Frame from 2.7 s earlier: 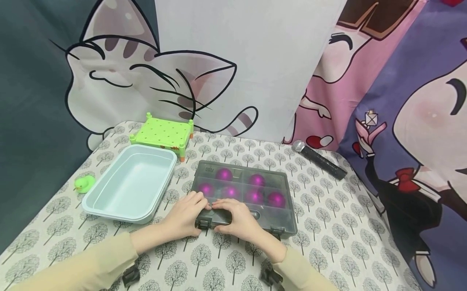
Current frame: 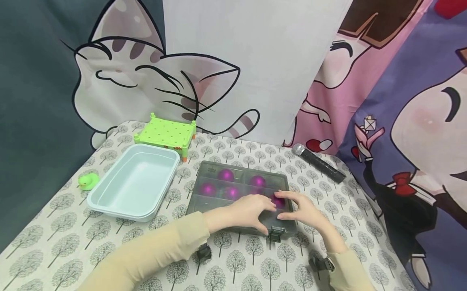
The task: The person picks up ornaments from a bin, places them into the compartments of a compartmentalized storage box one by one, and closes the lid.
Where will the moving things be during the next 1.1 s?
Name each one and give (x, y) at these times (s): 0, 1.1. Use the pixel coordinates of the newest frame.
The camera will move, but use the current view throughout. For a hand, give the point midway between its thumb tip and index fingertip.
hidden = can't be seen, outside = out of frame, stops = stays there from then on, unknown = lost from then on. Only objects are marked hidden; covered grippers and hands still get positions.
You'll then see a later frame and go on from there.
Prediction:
left hand: (272, 223) (276, 236)

